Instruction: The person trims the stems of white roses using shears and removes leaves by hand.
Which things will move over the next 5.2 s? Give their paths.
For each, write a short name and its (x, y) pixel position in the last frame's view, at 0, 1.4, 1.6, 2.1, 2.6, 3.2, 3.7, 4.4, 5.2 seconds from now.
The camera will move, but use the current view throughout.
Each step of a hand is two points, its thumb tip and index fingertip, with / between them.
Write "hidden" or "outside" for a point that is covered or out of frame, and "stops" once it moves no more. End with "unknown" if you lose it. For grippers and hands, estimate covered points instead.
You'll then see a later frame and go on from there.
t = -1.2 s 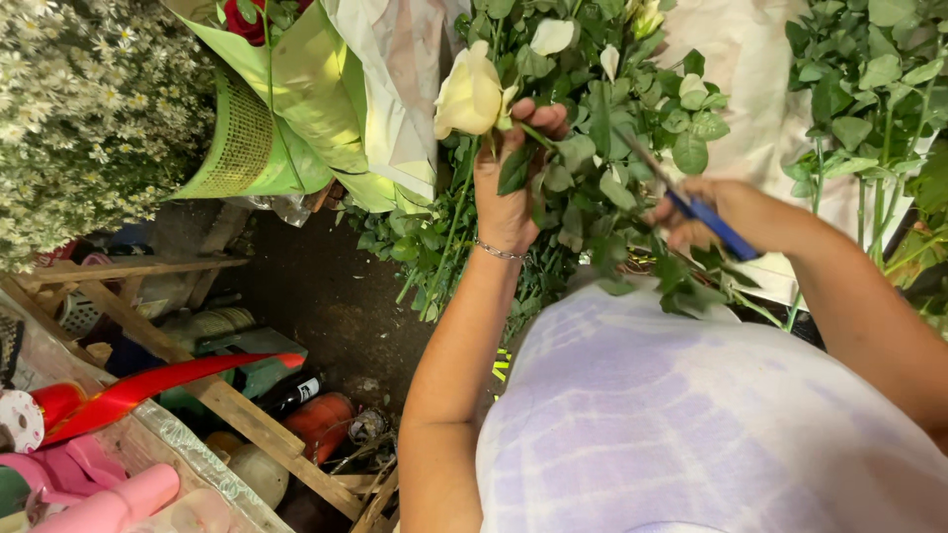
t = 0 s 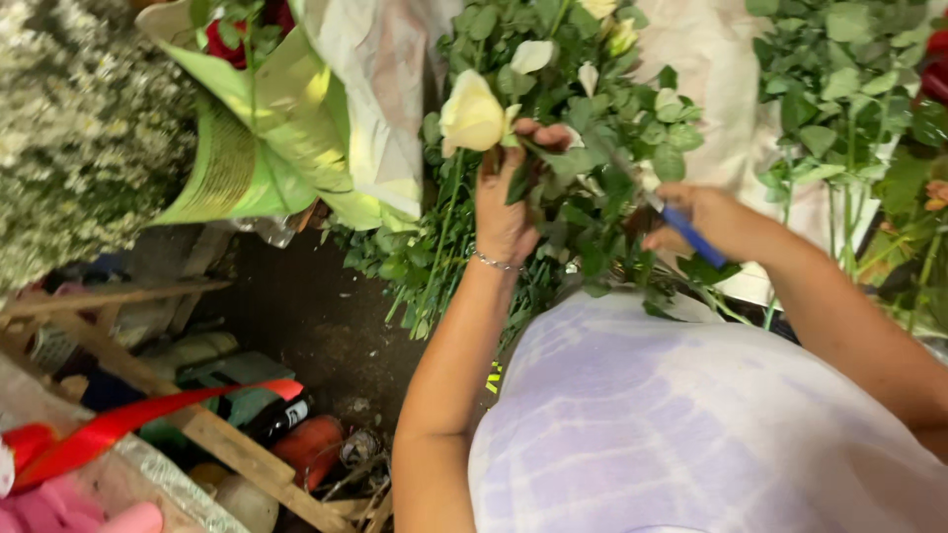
blue-handled shears: (661, 210) (803, 130) (749, 159) (650, 218) (652, 192) (653, 209) (641, 197) (621, 218) (652, 205)
white rose with leafy stem: hidden (467, 135) (456, 103) (455, 48) (495, 75) (516, 84) (518, 82) (531, 91) (538, 99)
left hand: (519, 140)/(535, 126) (473, 142)/(462, 145) (466, 117)/(459, 115) outside/(290, 50) (384, 12)/(376, 41) (443, 29)/(419, 65) (492, 55)/(493, 47) (543, 109)/(549, 101) (583, 151)/(581, 148)
right hand: (650, 240)/(646, 217) (787, 129)/(808, 112) (724, 161)/(751, 147) (641, 218)/(634, 221) (627, 211)/(648, 196) (627, 243)/(640, 214) (614, 240)/(652, 210) (614, 248)/(627, 246) (619, 218)/(635, 188)

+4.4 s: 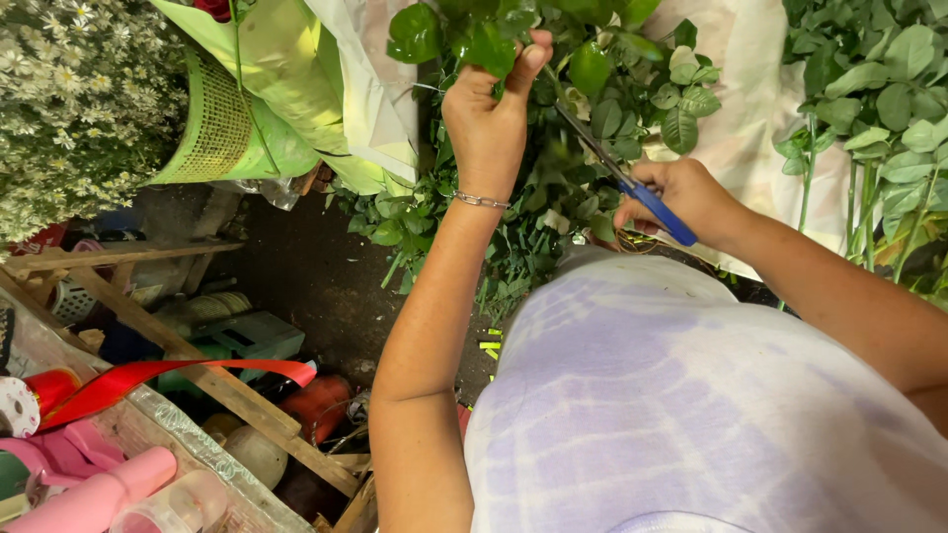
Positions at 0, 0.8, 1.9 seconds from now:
blue-handled shears: (625, 181) (658, 167) (735, 217)
white rose with leafy stem: (526, 33) (537, 45) (536, 105)
left hand: (538, 54)/(546, 46) (584, 105)/(582, 101) (452, 37)/(450, 7)
right hand: (615, 213)/(629, 211) (622, 181)/(641, 148) (716, 230)/(741, 205)

